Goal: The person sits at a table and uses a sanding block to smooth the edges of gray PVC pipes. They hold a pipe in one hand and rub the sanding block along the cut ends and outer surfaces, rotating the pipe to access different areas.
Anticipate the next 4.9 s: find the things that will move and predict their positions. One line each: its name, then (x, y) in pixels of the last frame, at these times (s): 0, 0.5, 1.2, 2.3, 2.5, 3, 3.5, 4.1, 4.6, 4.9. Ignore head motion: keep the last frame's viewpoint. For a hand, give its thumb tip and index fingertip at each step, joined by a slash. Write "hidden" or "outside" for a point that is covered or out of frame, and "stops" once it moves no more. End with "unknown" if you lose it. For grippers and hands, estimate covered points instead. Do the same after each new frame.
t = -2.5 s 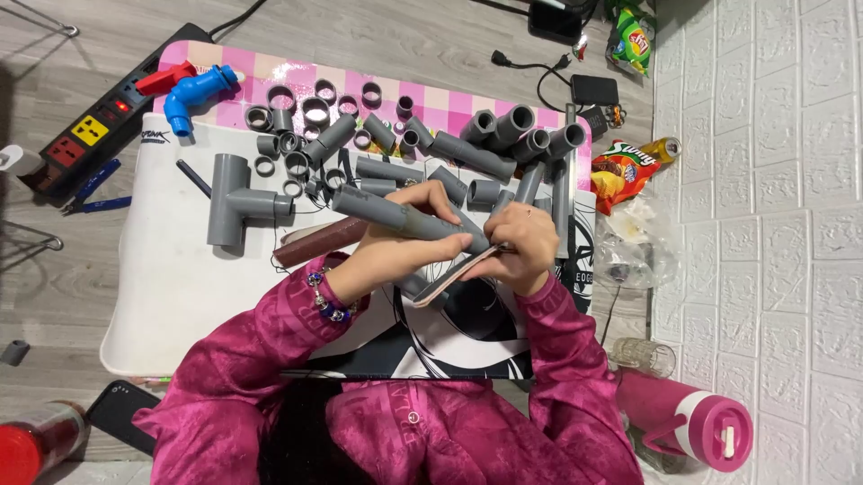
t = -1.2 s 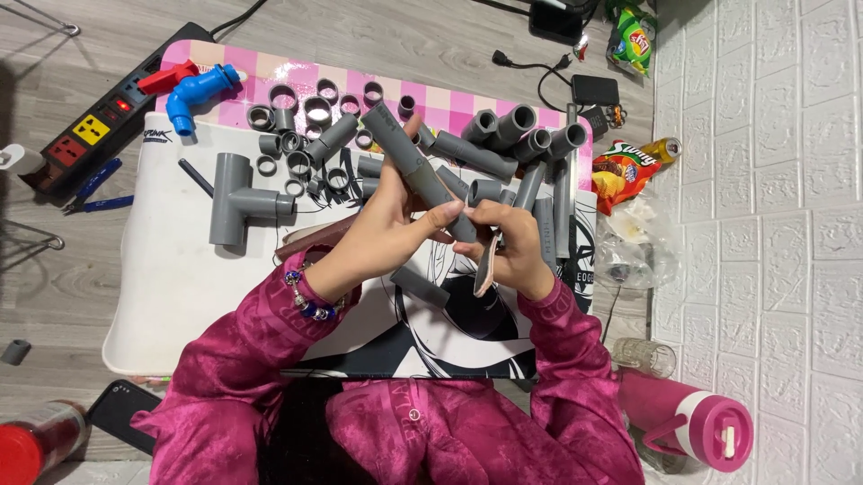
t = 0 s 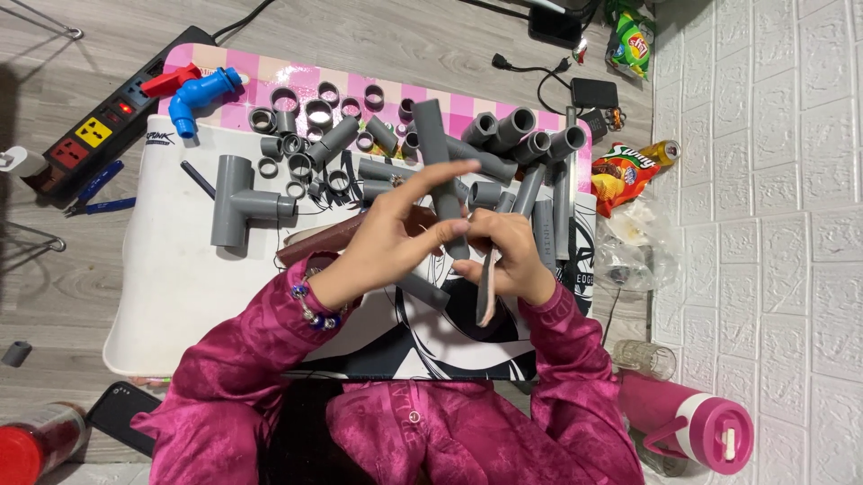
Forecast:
long gray PVC pipe with a sleeved joint: (444, 179) (445, 168) (434, 161) (487, 163) (475, 158) (475, 159) (462, 148) (432, 128) (435, 134) (456, 136)
flat dark sanding block: (485, 280) (500, 272) (499, 272) (511, 268) (512, 265) (511, 264) (505, 266) (499, 266) stops
left hand: (472, 220)/(477, 155) (477, 253)/(476, 192) (464, 226)/(457, 189) (459, 221)/(491, 213) (460, 224)/(489, 203) (456, 219)/(482, 194) (447, 207)/(477, 187) (430, 194)/(449, 180) (437, 199)/(452, 170) (436, 200)/(453, 187)
right hand: (451, 265)/(462, 244) (463, 250)/(460, 243) (458, 245)/(460, 238) (476, 247)/(468, 237) (472, 245)/(464, 231) (473, 247)/(463, 234) (471, 249)/(461, 235) (466, 251)/(450, 234) stops

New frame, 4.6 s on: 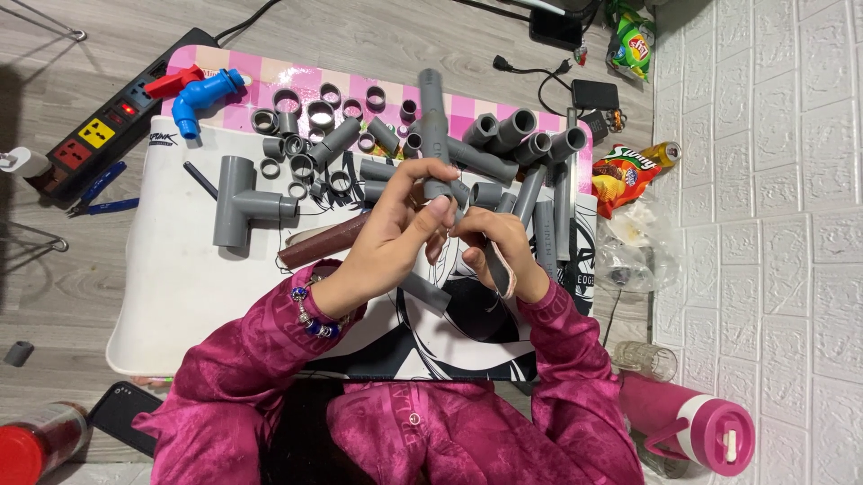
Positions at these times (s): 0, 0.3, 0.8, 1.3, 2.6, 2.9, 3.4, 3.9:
long gray PVC pipe with a sleeved joint: (434, 135) (456, 137) (446, 143) (438, 131) (415, 129) (423, 130) (424, 126) (430, 129)
flat dark sanding block: (498, 265) (496, 265) (491, 266) (488, 264) (481, 266) (479, 266) (476, 266) (472, 265)
left hand: (436, 199)/(451, 171) (435, 200)/(453, 187) (429, 194)/(464, 164) (443, 208)/(452, 187) (427, 194)/(428, 187) (429, 194)/(440, 183) (433, 197)/(428, 195) (426, 188)/(448, 173)
right hand: (464, 250)/(446, 233) (463, 250)/(447, 234) (452, 252)/(437, 238) (454, 246)/(447, 233) (448, 247)/(441, 238) stops

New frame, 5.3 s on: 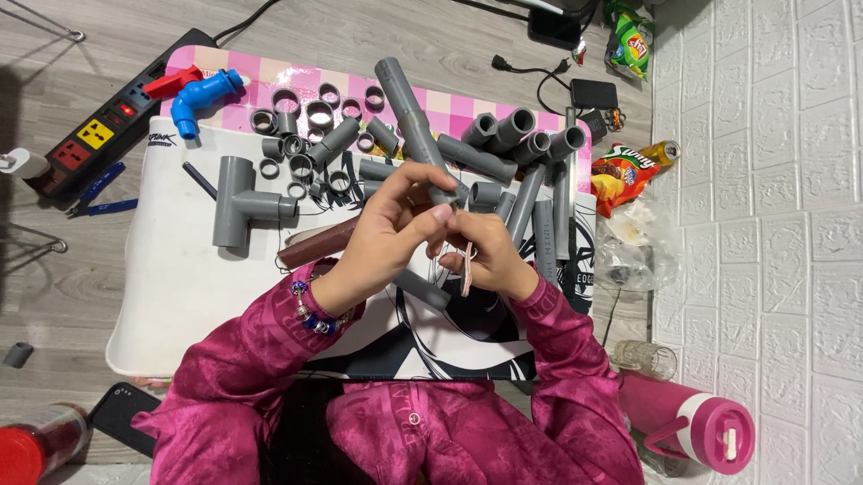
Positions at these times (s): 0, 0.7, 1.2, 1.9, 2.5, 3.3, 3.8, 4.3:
long gray PVC pipe with a sleeved joint: (415, 131) (427, 137) (405, 179) (402, 207) (386, 205) (391, 217) (390, 218) (396, 222)
flat dark sanding block: (467, 267) (523, 231) (442, 238) (433, 264) (490, 246) (440, 265) (502, 237) (442, 273)
left hand: (443, 207)/(450, 182) (447, 212)/(425, 123) (419, 214)/(429, 207) (430, 237)/(423, 211) (423, 230)/(415, 208) (426, 242)/(415, 220) (433, 244)/(422, 220) (437, 253)/(423, 228)
right hand: (434, 261)/(438, 244) (504, 255)/(479, 220) (434, 258)/(424, 197) (449, 252)/(453, 240) (488, 215)/(489, 231) (447, 252)/(453, 242) (506, 225)/(502, 220) (447, 258)/(448, 243)

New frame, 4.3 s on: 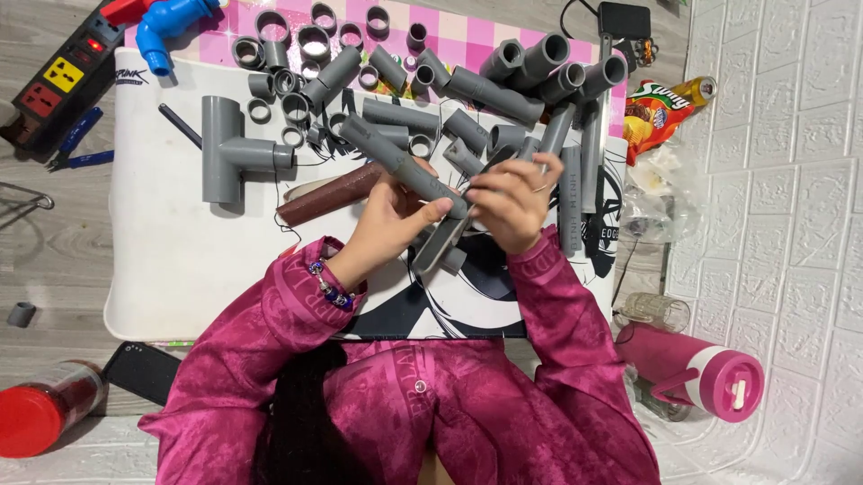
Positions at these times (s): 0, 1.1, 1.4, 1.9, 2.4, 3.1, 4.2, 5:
flat dark sanding block: (456, 226) (454, 226) (452, 223) (445, 224) (461, 208) (446, 233) (450, 233) (445, 246)
left hand: (450, 204)/(434, 173) (449, 198)/(433, 173) (446, 194)/(431, 168) (433, 183)/(434, 161) (442, 192)/(439, 165) (443, 189)/(439, 164) (446, 203)/(439, 177) (460, 215)/(448, 187)
right hand: (461, 211)/(463, 192) (461, 214)/(475, 194) (459, 209)/(473, 193) (456, 216)/(464, 206) (469, 204)/(487, 184) (456, 225)/(466, 210) stops

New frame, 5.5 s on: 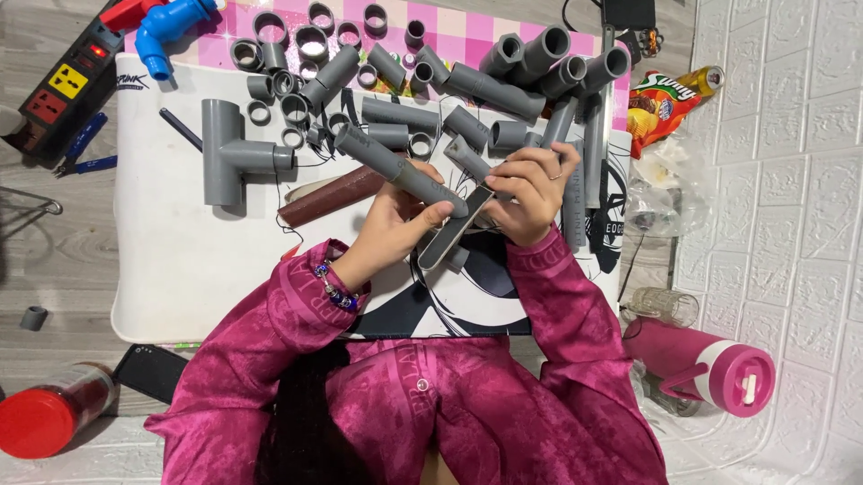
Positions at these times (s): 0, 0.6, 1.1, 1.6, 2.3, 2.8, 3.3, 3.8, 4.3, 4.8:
flat dark sanding block: (462, 220) (456, 227) (453, 232) (447, 237) (438, 244) (464, 223) (447, 239) (459, 228) (447, 233) (500, 210)
left hand: (451, 203)/(441, 177) (450, 206)/(441, 181) (449, 203)/(441, 180) (450, 202)/(442, 179) (454, 203)/(444, 179) (450, 198)/(441, 175) (451, 202)/(443, 176) (451, 199)/(442, 176) (449, 196)/(440, 173) (442, 193)/(432, 142)
right hand: (471, 207)/(483, 180) (463, 207)/(481, 184) (458, 215)/(476, 189) (453, 220)/(470, 195) (445, 226)/(464, 204) (467, 207)/(484, 184) (455, 221)/(468, 196) (465, 209)/(482, 186) (452, 217)/(472, 199) (493, 200)/(498, 188)

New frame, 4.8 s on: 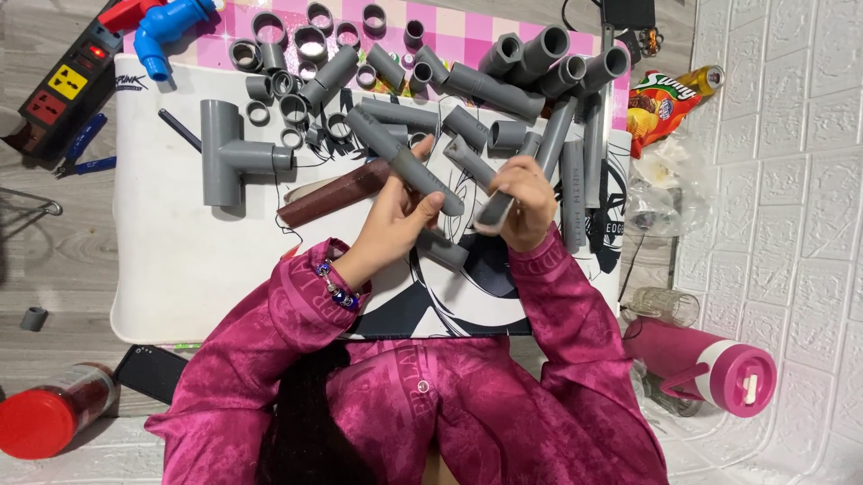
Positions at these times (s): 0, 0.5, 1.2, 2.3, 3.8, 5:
long gray PVC pipe with a sleeved joint: (406, 160) (429, 157) (409, 166) (401, 176) stops
flat dark sanding block: (498, 209) (455, 236) (442, 237) (437, 243) (443, 233) (460, 239)
left hand: (440, 193)/(430, 141) (448, 208)/(451, 180) (441, 199)/(444, 172) (451, 205)/(444, 182) (453, 205)/(445, 180) (459, 210)/(452, 187)
right hand: (491, 199)/(495, 187) (444, 224)/(457, 211) (458, 221)/(467, 207) (455, 215)/(457, 207) (462, 201)/(462, 202) (459, 221)/(481, 200)

